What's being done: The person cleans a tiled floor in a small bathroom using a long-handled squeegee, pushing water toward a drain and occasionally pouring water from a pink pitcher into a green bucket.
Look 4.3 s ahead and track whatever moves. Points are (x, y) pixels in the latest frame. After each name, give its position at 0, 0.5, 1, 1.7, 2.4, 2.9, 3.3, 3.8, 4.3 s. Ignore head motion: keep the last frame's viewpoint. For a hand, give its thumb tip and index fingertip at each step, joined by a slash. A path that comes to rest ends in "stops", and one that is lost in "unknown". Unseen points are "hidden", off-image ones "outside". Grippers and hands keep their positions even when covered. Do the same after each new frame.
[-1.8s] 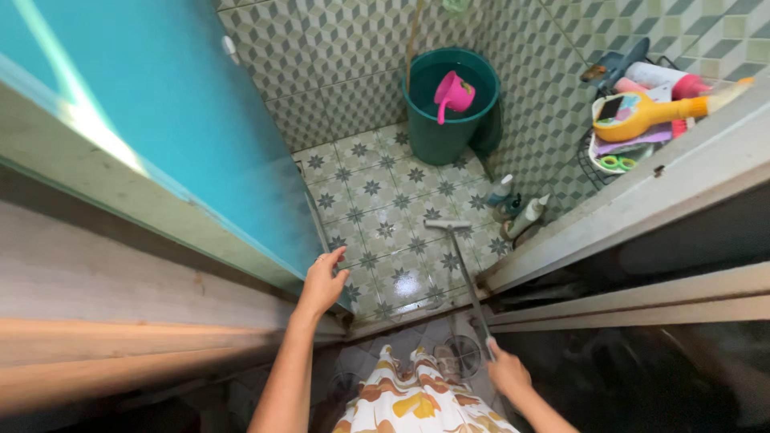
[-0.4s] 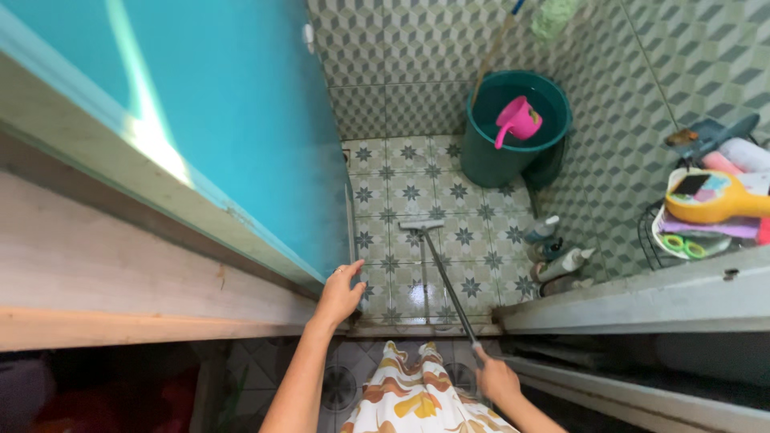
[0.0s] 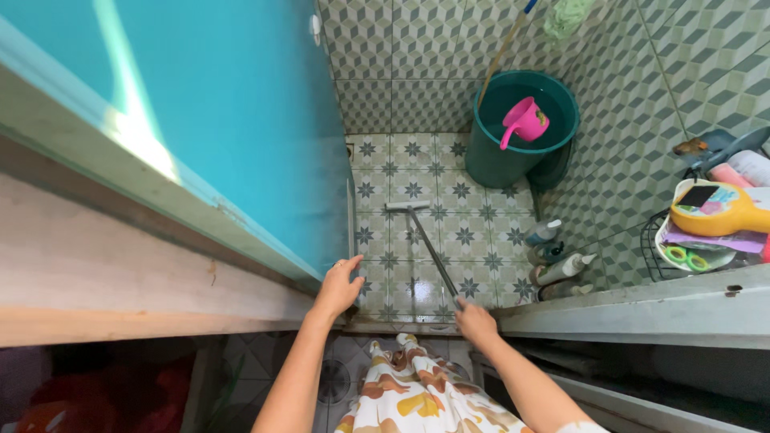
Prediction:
long-handled grey squeegee: (432, 251) (426, 218) (421, 229) (413, 239) (406, 255) (402, 242) (433, 289) (453, 255) (480, 279)
left hand: (361, 278)/(360, 256) (371, 276)/(369, 254) (376, 280)/(372, 258) (369, 258)/(368, 237) (362, 258)/(361, 238) (371, 261)/(371, 242) (382, 263)/(383, 243) (406, 266)/(409, 246) (401, 267)/(403, 248)
right hand: (455, 312)/(458, 297) (450, 261)/(451, 250) (444, 290)/(446, 274) (439, 305)/(441, 286) (448, 333)/(443, 308) (441, 321)/(434, 297) (488, 400)/(482, 368) (477, 343)/(478, 321) (488, 366)/(497, 348)

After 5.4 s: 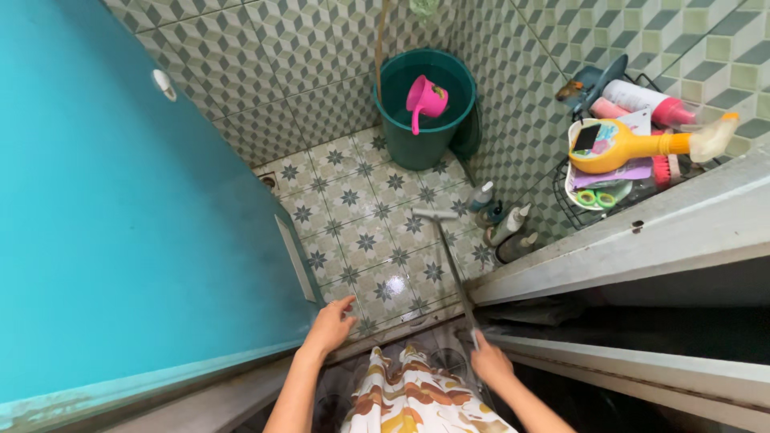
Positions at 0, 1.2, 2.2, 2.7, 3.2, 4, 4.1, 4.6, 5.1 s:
long-handled grey squeegee: (454, 271) (400, 242) (370, 238) (368, 238) (364, 241) (361, 253) (360, 254) (353, 265) (349, 267)
yellow spray bottle: (630, 146) (630, 146) (630, 146) (630, 146) (634, 153) (621, 132) (609, 131) (469, 246) (473, 269)
left hand: (353, 319)/(353, 297) (405, 307)/(401, 298) (383, 265)/(394, 270) (379, 263)/(389, 271) (375, 271)/(383, 278) (369, 280)/(379, 286) (367, 285)/(374, 289) (358, 300)/(367, 303) (355, 308)/(363, 309)
right hand: (473, 351)/(476, 327) (407, 312)/(415, 287) (402, 261)/(411, 239) (575, 160)/(622, 149) (670, 145)/(710, 156) (631, 117)/(682, 98) (615, 113)/(654, 89) (446, 227)/(446, 213) (447, 236)/(455, 233)

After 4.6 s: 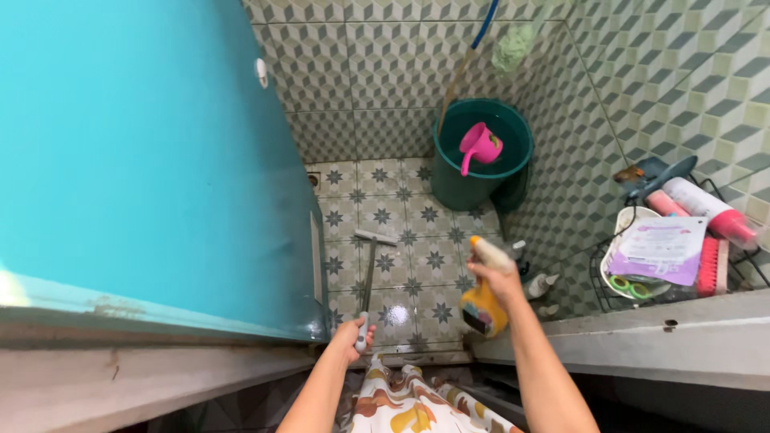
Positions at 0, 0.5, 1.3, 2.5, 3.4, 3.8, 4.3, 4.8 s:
yellow spray bottle: (487, 292) (484, 316) (481, 349) (431, 319) (461, 300) (495, 314) (495, 361) (460, 366)
left hand: (364, 314)/(372, 320) (359, 320)/(367, 324) (364, 323)/(370, 325) (358, 342)/(362, 341) (362, 335)/(368, 334) (364, 332)/(368, 335) (366, 324)/(372, 329) (369, 316)/(373, 320)
right hand: (470, 267)/(473, 254) (466, 277)/(475, 276) (457, 323)/(464, 320) (408, 304)/(410, 296) (444, 272)/(452, 267) (496, 277)/(502, 279) (483, 326)/(484, 323) (443, 348)/(443, 340)

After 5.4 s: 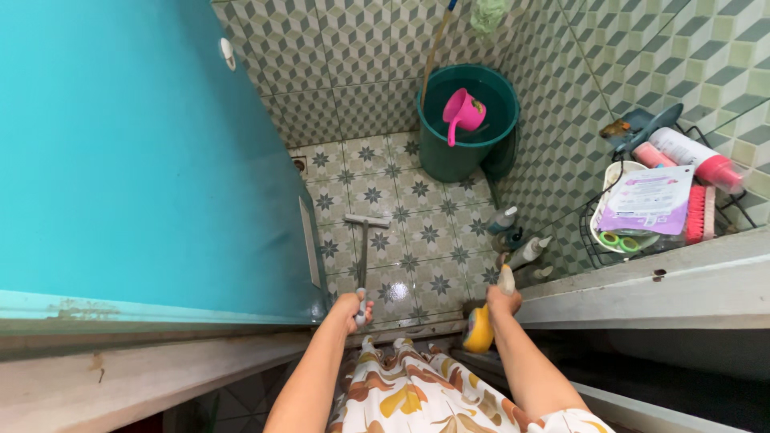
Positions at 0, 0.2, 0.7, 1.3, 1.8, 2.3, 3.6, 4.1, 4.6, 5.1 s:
long-handled grey squeegee: (363, 259) (364, 258) (365, 260) (369, 261) (369, 259) (369, 254) (371, 258) (373, 257) (384, 263) (384, 263)
yellow spray bottle: (487, 315) (486, 297) (448, 287) (631, 175) (658, 174) (671, 188) (631, 195) stops
left hand: (364, 290)/(367, 295) (362, 293)/(367, 295) (362, 294)/(367, 298) (364, 297)/(369, 300) (364, 295)/(368, 297) (365, 290)/(370, 292) (380, 286)/(392, 289) (383, 282)/(388, 287) (329, 278)/(328, 267) (317, 284)/(314, 266)
right hand: (490, 281)/(499, 283) (483, 260)/(487, 262) (434, 262)/(434, 257) (628, 151)/(669, 143) (684, 155)/(722, 160) (709, 176)/(732, 229) (384, 279)/(383, 298) (402, 286)/(399, 282) (428, 314)/(429, 299) (406, 319)/(409, 308)

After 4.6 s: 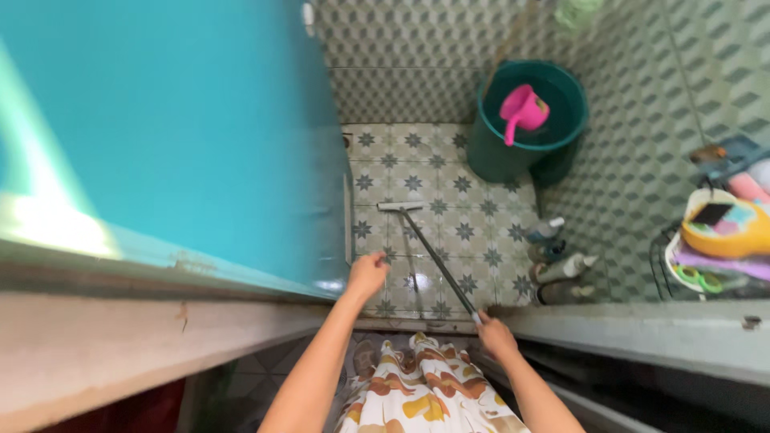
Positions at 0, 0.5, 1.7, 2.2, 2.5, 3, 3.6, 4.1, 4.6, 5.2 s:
long-handled grey squeegee: (438, 261) (437, 261) (479, 302) (495, 297) (510, 285) (489, 293) (477, 288) (470, 259) (456, 294) (443, 319)
left hand: (385, 265)/(384, 254) (376, 269)/(374, 250) (396, 269)/(389, 254) (400, 270)/(393, 254) (405, 275)/(400, 260) (416, 281)/(416, 261) (401, 253)/(398, 232) (392, 256)/(390, 238) (381, 258)/(378, 240) (379, 259)/(376, 241)
right hand: (476, 320)/(477, 305) (451, 321)/(455, 311) (487, 395)/(495, 379) (499, 377)/(507, 362) (500, 351)/(510, 336) (489, 373)/(497, 359) (488, 376)/(493, 359) (482, 332)/(485, 319) (484, 380)/(487, 359) (479, 418)/(480, 397)

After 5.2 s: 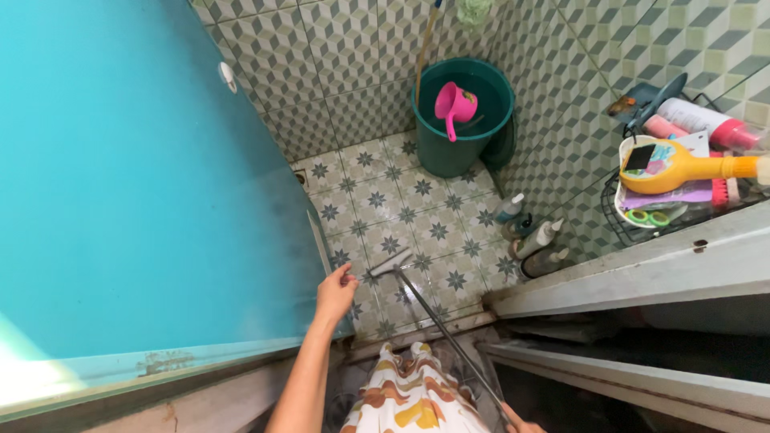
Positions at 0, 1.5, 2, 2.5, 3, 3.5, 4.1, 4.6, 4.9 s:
long-handled grey squeegee: (436, 320) (401, 290) (405, 280) (402, 238) (428, 254) (456, 270) (469, 255) (484, 253) (482, 273)
right hand: (496, 407)/(492, 384) (454, 359)/(448, 342) (464, 347)/(457, 327) (434, 289)/(429, 277) (464, 319)/(460, 301) (490, 345)/(490, 324) (495, 322)/(495, 304) (501, 320)/(502, 298) (500, 354)/(503, 328)

